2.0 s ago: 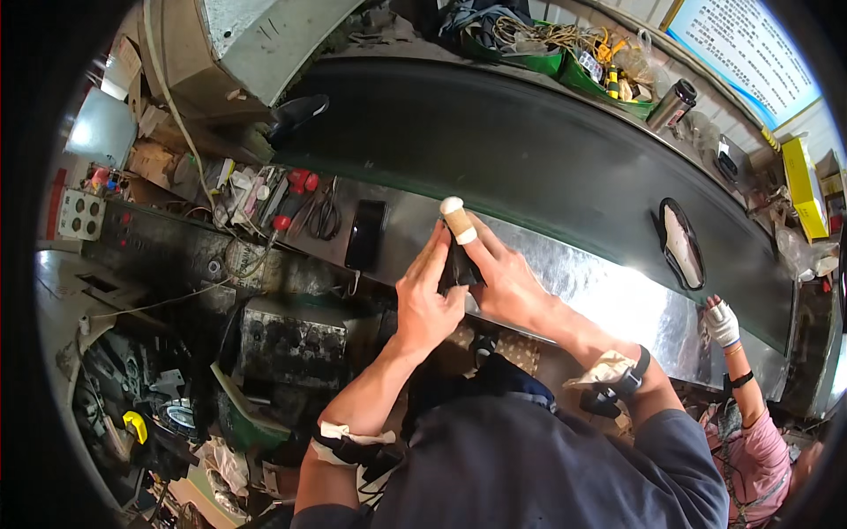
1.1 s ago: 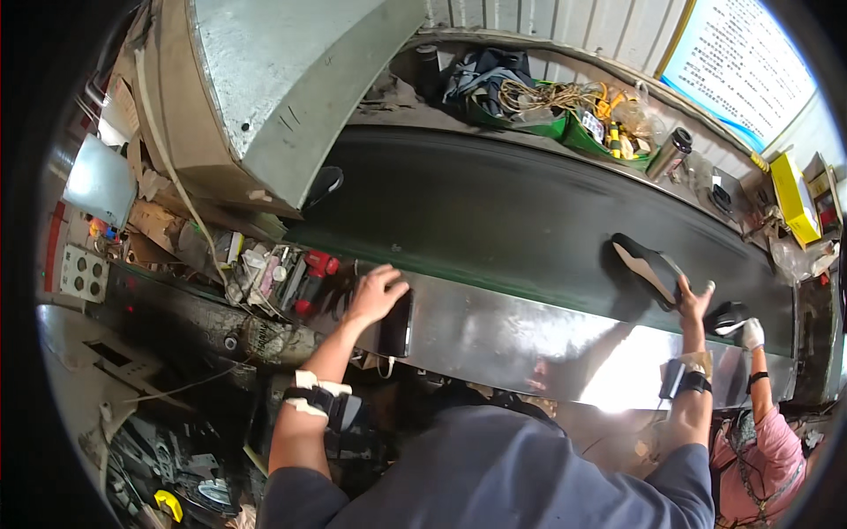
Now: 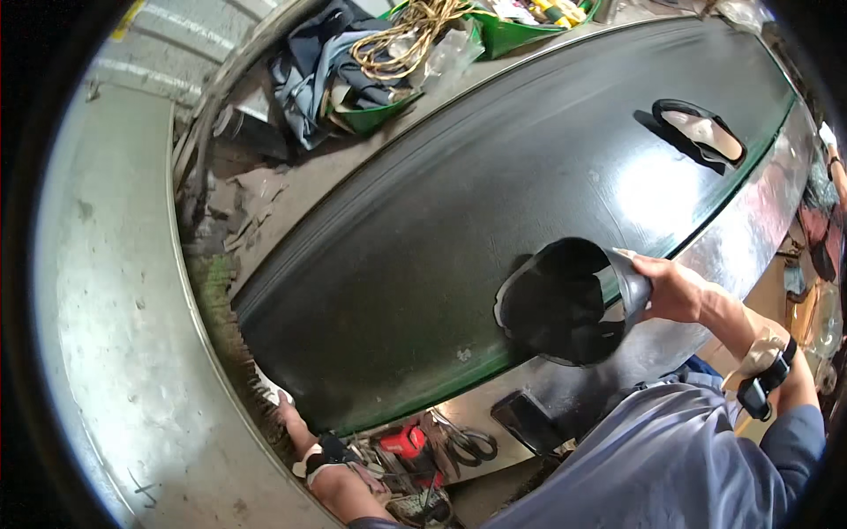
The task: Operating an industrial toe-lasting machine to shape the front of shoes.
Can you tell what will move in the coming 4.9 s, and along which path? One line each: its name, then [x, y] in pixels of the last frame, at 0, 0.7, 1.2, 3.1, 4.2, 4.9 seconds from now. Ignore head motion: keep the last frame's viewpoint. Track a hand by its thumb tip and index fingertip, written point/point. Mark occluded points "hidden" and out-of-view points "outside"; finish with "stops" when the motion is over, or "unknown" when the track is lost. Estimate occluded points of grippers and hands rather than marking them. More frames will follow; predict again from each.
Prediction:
black leather shoe upper: [569, 302] [701, 302] [752, 382] outside outside outside
green shoe last: [269, 387] [573, 383] [688, 365] outside outside outside
left hand: [279, 386]/[290, 391] [572, 384]/[578, 365] [640, 318]/[649, 310] outside outside outside
right hand: [638, 257]/[610, 254] [716, 257]/[695, 258] [744, 319]/[734, 300] outside outside outside

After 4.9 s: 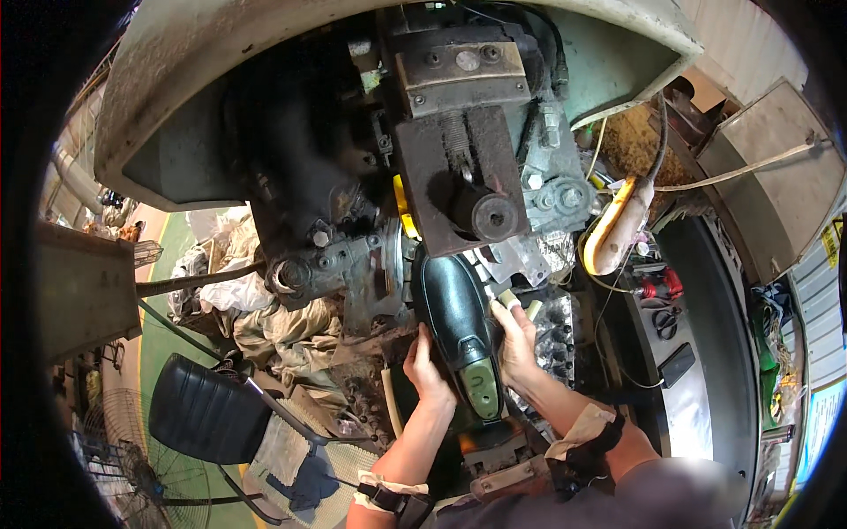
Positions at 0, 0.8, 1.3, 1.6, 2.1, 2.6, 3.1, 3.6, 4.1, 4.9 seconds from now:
black leather shoe upper: [455, 311] [453, 305] [453, 305] [453, 305] [464, 322] [472, 322] [482, 346] [482, 346] [482, 346] [473, 342]
green shoe last: [479, 384] [478, 384] [478, 384] [478, 384] [473, 363] [473, 364] [478, 388] stops
left hand: [418, 327]/[434, 320] [393, 453]/[386, 446] [388, 437]/[379, 431] [382, 386]/[362, 368] [501, 367]/[429, 332] [489, 366]/[426, 335] [443, 364]/[436, 349] [443, 365]/[439, 355] [425, 351]/[422, 339] [462, 396]/[467, 365]
right hand: [495, 304]/[494, 293] [569, 394]/[569, 391] [590, 385]/[593, 382] [597, 341]/[599, 328] [530, 367]/[533, 363] [532, 361]/[537, 361] [534, 358]/[537, 360] [537, 359]/[540, 358] [538, 359]/[539, 355] [535, 369]/[546, 338]

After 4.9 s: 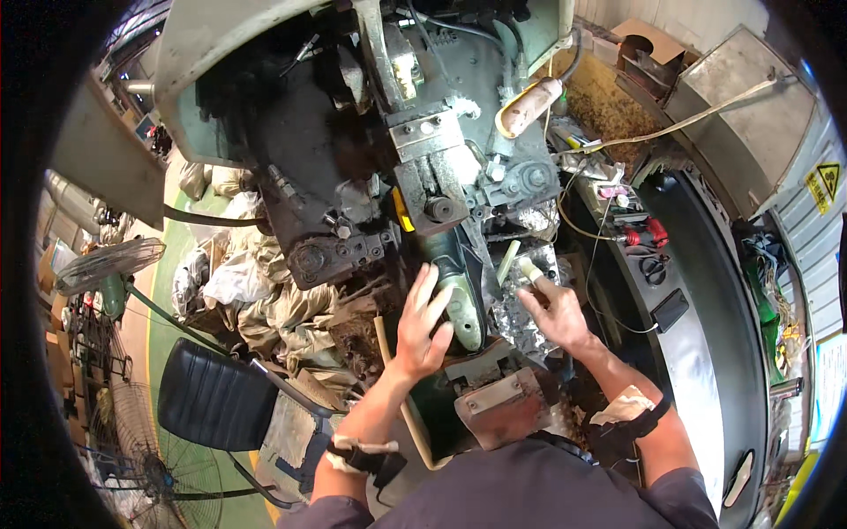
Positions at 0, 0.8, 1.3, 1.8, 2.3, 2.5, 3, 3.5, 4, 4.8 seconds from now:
black leather shoe upper: [449, 261] [495, 356] [647, 364] [733, 414] [740, 450] stops
green shoe last: [461, 309] [547, 418] [665, 423] [731, 419] [741, 451] stops
black leather shoe upper: hidden hidden [730, 223] hidden hidden hidden [726, 289] [753, 343] [756, 390] [711, 378]
green shoe last: hidden hidden hidden hidden hidden hidden hidden hidden [709, 351] [675, 415]
left hand: [446, 322]/[448, 290] [467, 323]/[453, 281] [643, 317]/[633, 306] [626, 373]/[620, 362] [674, 259]/[667, 241] [661, 214]/[661, 190] [661, 204]/[661, 190] [653, 218]/[650, 202] [699, 379]/[709, 385] [704, 350]/[694, 349]
right hand: [518, 301]/[527, 273] [537, 427]/[559, 350] [628, 449]/[677, 401] [748, 431]/[740, 429] [711, 410]/[718, 401] [721, 356]/[715, 353] [717, 313]/[704, 332] [726, 390]/[719, 391] [726, 444]/[722, 433] [673, 415]/[699, 416]

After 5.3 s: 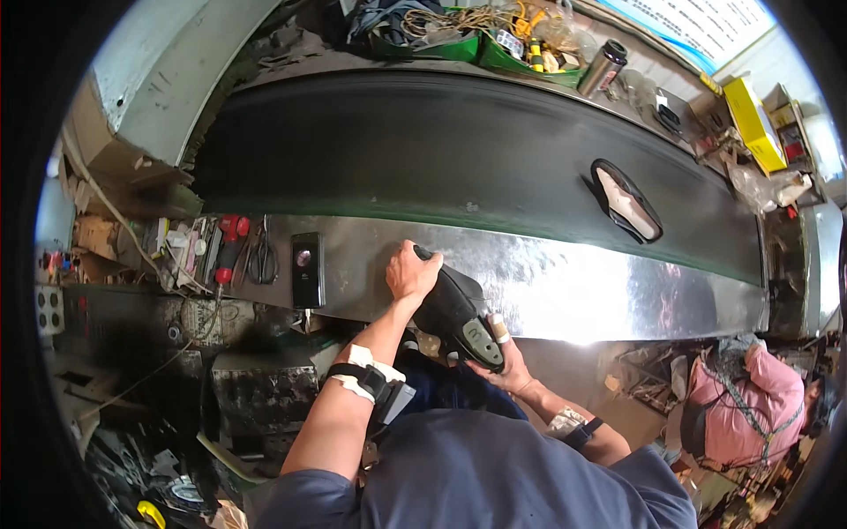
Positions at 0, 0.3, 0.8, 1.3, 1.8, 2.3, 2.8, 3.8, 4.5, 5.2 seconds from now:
black leather shoe upper: [450, 302] [423, 315] [260, 479] [207, 523] [195, 503] stops
green shoe last: [480, 341] [460, 365] [317, 512] outside [229, 523] [234, 520] [232, 518] [232, 518] [220, 515] [219, 517]
left hand: [437, 254]/[413, 248] [406, 260]/[391, 259] [205, 439]/[208, 437] outside/[226, 525] [220, 510]/[219, 499] [222, 508]/[221, 495] [240, 513]/[242, 502] [310, 525]/[306, 524] [224, 494]/[208, 515] [223, 497]/[208, 514]
right hand: [471, 362]/[487, 318] [467, 353]/[489, 301] [277, 444]/[267, 422] [212, 498]/[206, 483] [202, 483]/[198, 467] [204, 480]/[198, 462] [203, 461]/[208, 440] [225, 433]/[217, 415] [240, 465]/[229, 451] [236, 469]/[232, 456]

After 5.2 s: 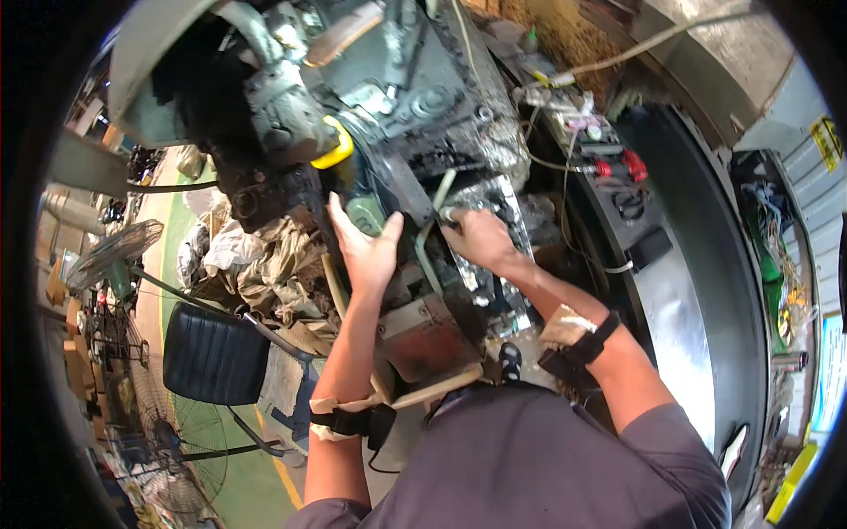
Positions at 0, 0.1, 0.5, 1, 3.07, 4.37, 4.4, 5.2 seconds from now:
black leather shoe upper: [352, 183] [355, 180] [358, 188] [368, 183] [608, 325] [727, 454] stops
green shoe last: [365, 214] [364, 214] [366, 218] [369, 213] [642, 322] [726, 456] stops
left hand: [397, 217]/[337, 194] [395, 216]/[335, 194] [393, 217]/[333, 196] [391, 214]/[333, 193] [592, 262]/[593, 262] [732, 397]/[746, 379] [732, 396]/[746, 377] [731, 380]/[743, 364]
right hand: [447, 231]/[450, 221] [446, 230]/[449, 223] [446, 232]/[451, 227] [442, 227]/[447, 221] [643, 349]/[654, 326] [734, 278]/[749, 270] [732, 279]/[746, 270] [721, 287]/[728, 267]

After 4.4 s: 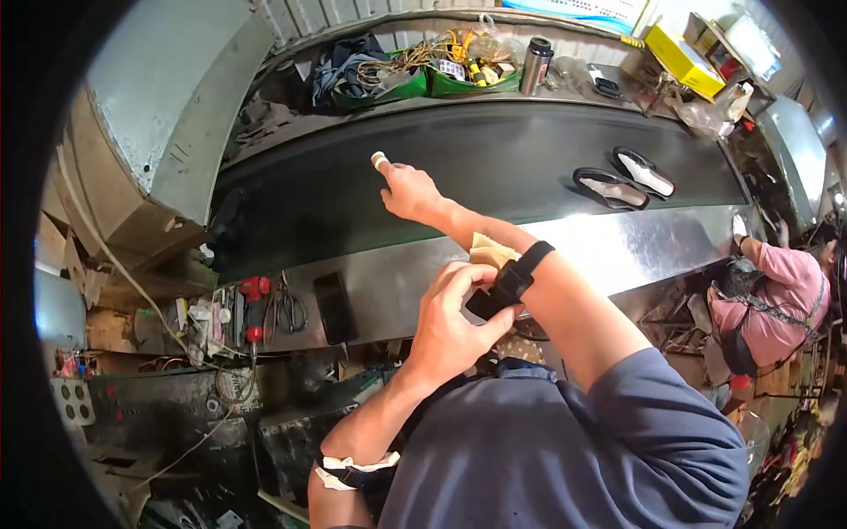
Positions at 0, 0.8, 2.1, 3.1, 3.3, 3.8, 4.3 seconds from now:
black leather shoe upper: [228, 214] [228, 214] [228, 214] [228, 214] [228, 214] [251, 223] [389, 247]
left hand: [514, 308]/[495, 278] [486, 315]/[468, 291] [516, 316]/[518, 306] [540, 288]/[542, 262] [532, 267]/[531, 243] [269, 225]/[260, 215] [232, 255]/[216, 262]
right hand: [384, 191]/[380, 160] [389, 213]/[370, 191] [378, 100]/[365, 105] [405, 258]/[399, 251] [405, 247]/[401, 241] [448, 236]/[448, 217] [408, 214]/[412, 219]

